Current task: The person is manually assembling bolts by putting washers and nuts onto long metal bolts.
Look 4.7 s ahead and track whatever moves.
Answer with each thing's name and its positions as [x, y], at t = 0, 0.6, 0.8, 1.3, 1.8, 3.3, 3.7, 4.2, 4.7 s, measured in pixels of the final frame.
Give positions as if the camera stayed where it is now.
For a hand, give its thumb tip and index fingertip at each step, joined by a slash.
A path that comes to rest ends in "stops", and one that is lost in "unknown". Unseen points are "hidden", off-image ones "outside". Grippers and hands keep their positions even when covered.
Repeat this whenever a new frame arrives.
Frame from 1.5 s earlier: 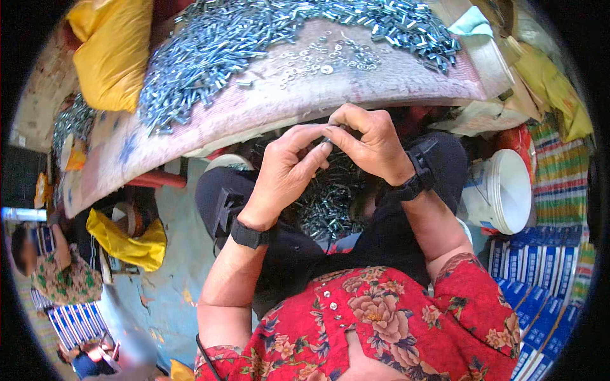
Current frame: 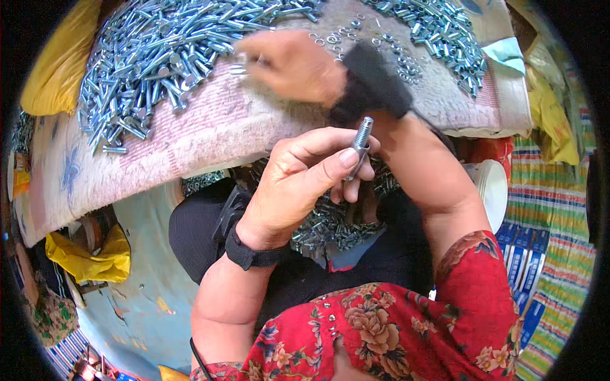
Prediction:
long silver bolt: [360, 145] [340, 128] [346, 130] [344, 127] [362, 110] [371, 102] [371, 112] [374, 136] [393, 157]
silver metal sleeve: [356, 160] [340, 139] [346, 141] [344, 137] [361, 121] [368, 109] [368, 117] [376, 137] [385, 159]
small metal washer: hidden hidden hidden hidden [367, 81] [373, 100] [372, 111] [375, 134] [393, 158]
small hex nut: hidden hidden hidden hidden hidden hidden [382, 98] [381, 131] [406, 154]
silver metal sleeve: [238, 70] [253, 51] stops
left hand: [352, 152]/[368, 143] [336, 130]/[351, 125] [342, 131]/[356, 127] [341, 127]/[354, 124] [362, 115]/[374, 117] [372, 111]/[377, 108] [372, 121]/[376, 118] [369, 144]/[376, 136] [382, 173]/[390, 157]
right hand: [253, 60]/[244, 44] [421, 60]/[417, 53] [401, 72]/[399, 63] [359, 72]/[360, 65] [370, 85]/[374, 84] [393, 57]/[395, 46] [396, 103]/[383, 82] [395, 136]/[390, 117] [432, 103]/[415, 104]

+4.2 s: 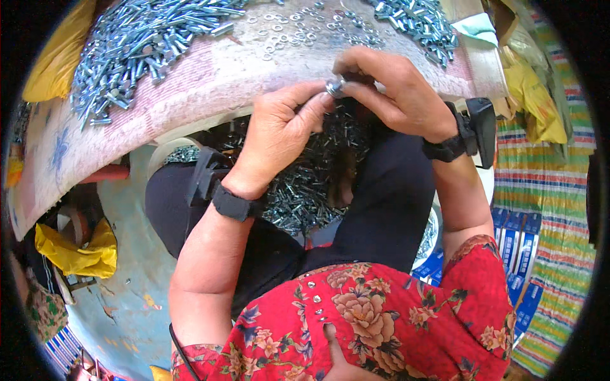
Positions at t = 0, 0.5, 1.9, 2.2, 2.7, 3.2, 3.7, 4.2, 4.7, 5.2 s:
long silver bolt: [331, 90] [351, 107] hidden hidden hidden hidden hidden hidden hidden hidden
silver metal sleeve: [334, 92] [343, 110] hidden hidden hidden hidden hidden hidden hidden hidden
small metal washer: [333, 90] [351, 108] hidden hidden hidden hidden hidden hidden hidden hidden
small hex nut: [336, 85] [363, 103] hidden hidden hidden hidden hidden hidden hidden hidden
silver metal sleeve: [222, 30] [222, 30] hidden [295, 74] [243, 72] [219, 62] [232, 63] [255, 78] [259, 111] [274, 118]
long silver bolt: hidden hidden hidden hidden hidden [241, 7] [296, 92] [313, 83] [289, 119] [269, 112]
left hand: [327, 98]/[335, 93] [341, 122]/[348, 109] [215, 29]/[216, 26] [272, 66]/[287, 68] [233, 73]/[248, 69] [218, 63]/[235, 52] [227, 66]/[247, 51] [262, 86]/[264, 63] [271, 112]/[277, 101] [264, 101]/[285, 111]
right hand: [350, 87]/[342, 69] [378, 48]/[366, 56] [404, 80]/[404, 77] [377, 18]/[377, 16] [350, 8]/outside [250, 15]/[260, 13] [312, 108]/[307, 106] [335, 98]/[328, 93] [301, 142]/[305, 113] [284, 115]/[300, 101]

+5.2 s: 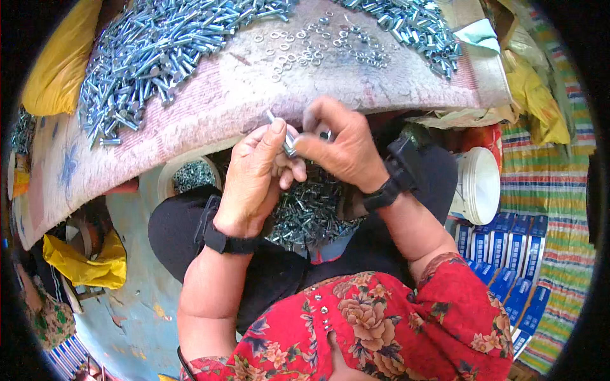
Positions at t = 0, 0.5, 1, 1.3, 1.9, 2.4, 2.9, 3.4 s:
silver metal sleeve: [287, 143] [286, 141] [295, 142] [302, 140] [302, 126] [307, 111] [284, 102] [286, 105]
long silver bolt: [281, 134] [285, 133] [295, 133] [303, 132] [303, 116] [310, 104] [284, 91] [287, 95]
small metal washer: hidden hidden hidden hidden hidden [312, 101] [285, 94] [287, 97]
left hand: [275, 124]/[296, 133] [283, 126]/[296, 120] [294, 129]/[307, 125] [302, 129]/[315, 125] [302, 120]/[315, 113] [311, 120]/[313, 107] [285, 109]/[293, 101] [286, 110]/[297, 109]
right hand: [296, 138]/[310, 123] [383, 59]/[376, 50] [346, 32]/[341, 26] [340, 10]/[343, 8] [329, 1]/[333, 4] [318, 91]/[305, 95] [327, 44]/[327, 36] [328, 16]/[327, 12]

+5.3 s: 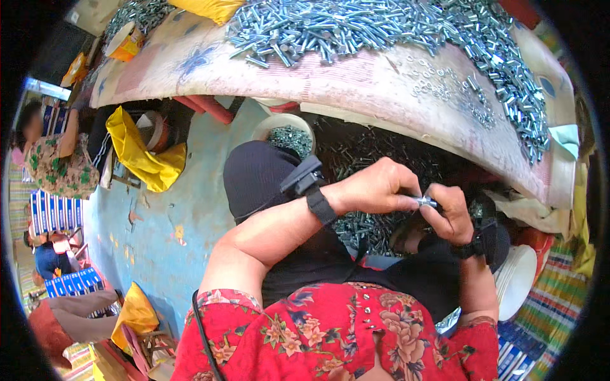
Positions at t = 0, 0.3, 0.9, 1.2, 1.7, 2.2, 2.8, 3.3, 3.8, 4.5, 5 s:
long silver bolt: hidden hidden [247, 63] [290, 66] [422, 107] [417, 101] [409, 135] [393, 114] [422, 161] [426, 147] [429, 150]
silver metal sleeve: hidden hidden hidden hidden [487, 93] [456, 81] [430, 132] [390, 119] [418, 164] [422, 151] [425, 154]
left hand: [415, 206]/[416, 197] [343, 107]/[339, 103] [238, 69]/[235, 66] [286, 77]/[292, 79] [414, 117]/[421, 119] [407, 110]/[414, 114] [406, 141]/[417, 137] [389, 122]/[397, 126] [416, 166]/[419, 175] [420, 154]/[423, 163] [424, 156]/[427, 165]
right hand: [423, 205]/[433, 206] [460, 189]/[456, 206] unknown

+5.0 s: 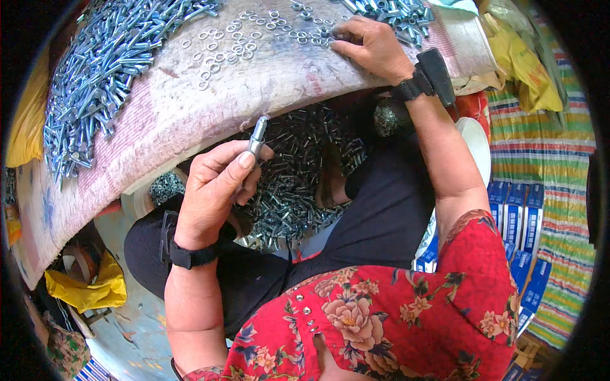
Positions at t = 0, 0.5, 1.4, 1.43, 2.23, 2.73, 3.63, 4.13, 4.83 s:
long silver bolt: [257, 139] [258, 140] [260, 141] [260, 141] [260, 135] [267, 111] [266, 113] [268, 117] [215, 119]
silver metal sleeve: [254, 148] [255, 148] [257, 150] [257, 149] [257, 144] [265, 119] [264, 119] [265, 124] [216, 129]
small metal washer: hidden hidden hidden hidden [341, 18] [267, 98] [266, 114] [268, 117] [214, 116]
small hex nut: hidden hidden hidden hidden hidden hidden hidden [270, 108] [214, 107]
right hand: [335, 44]/[336, 31] [333, 39]/[335, 29] [349, 34]/[349, 27] [348, 35]/[348, 27] [342, 22]/[344, 19] [283, 97]/[274, 86] [326, 28]/[325, 18] [284, 115]/[271, 97] [233, 234]/[214, 203]

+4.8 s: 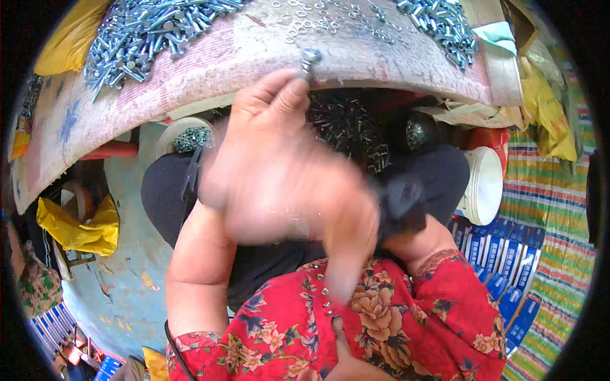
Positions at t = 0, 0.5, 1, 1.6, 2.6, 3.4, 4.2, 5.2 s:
long silver bolt: [308, 65] [332, 122] hidden hidden hidden hidden hidden hidden
small metal washer: [309, 62] [330, 125] hidden hidden hidden hidden hidden hidden
small hex nut: [312, 55] [341, 116] hidden hidden hidden hidden hidden hidden
long silver bolt: hidden hidden hidden [209, 43] [338, 78] [336, 78] [322, 97] [321, 85]
silver metal sleeve: hidden hidden hidden [423, 25] [375, 66] [366, 75] [342, 96] [320, 95]
left hand: [316, 90]/[327, 86] [323, 134]/[331, 133] [202, 35]/[183, 27] [197, 57]/[195, 41] [320, 87]/[327, 74] [317, 89]/[324, 76] [319, 107]/[326, 82] [320, 91]/[331, 82]
right hand: [301, 165]/[302, 123] [338, 122]/[334, 110] [368, 131]/[373, 121] [422, 26]/[425, 24] [384, 73]/[382, 54] [372, 83]/[366, 68] [320, 94]/[332, 79] [400, 11]/[405, 14]

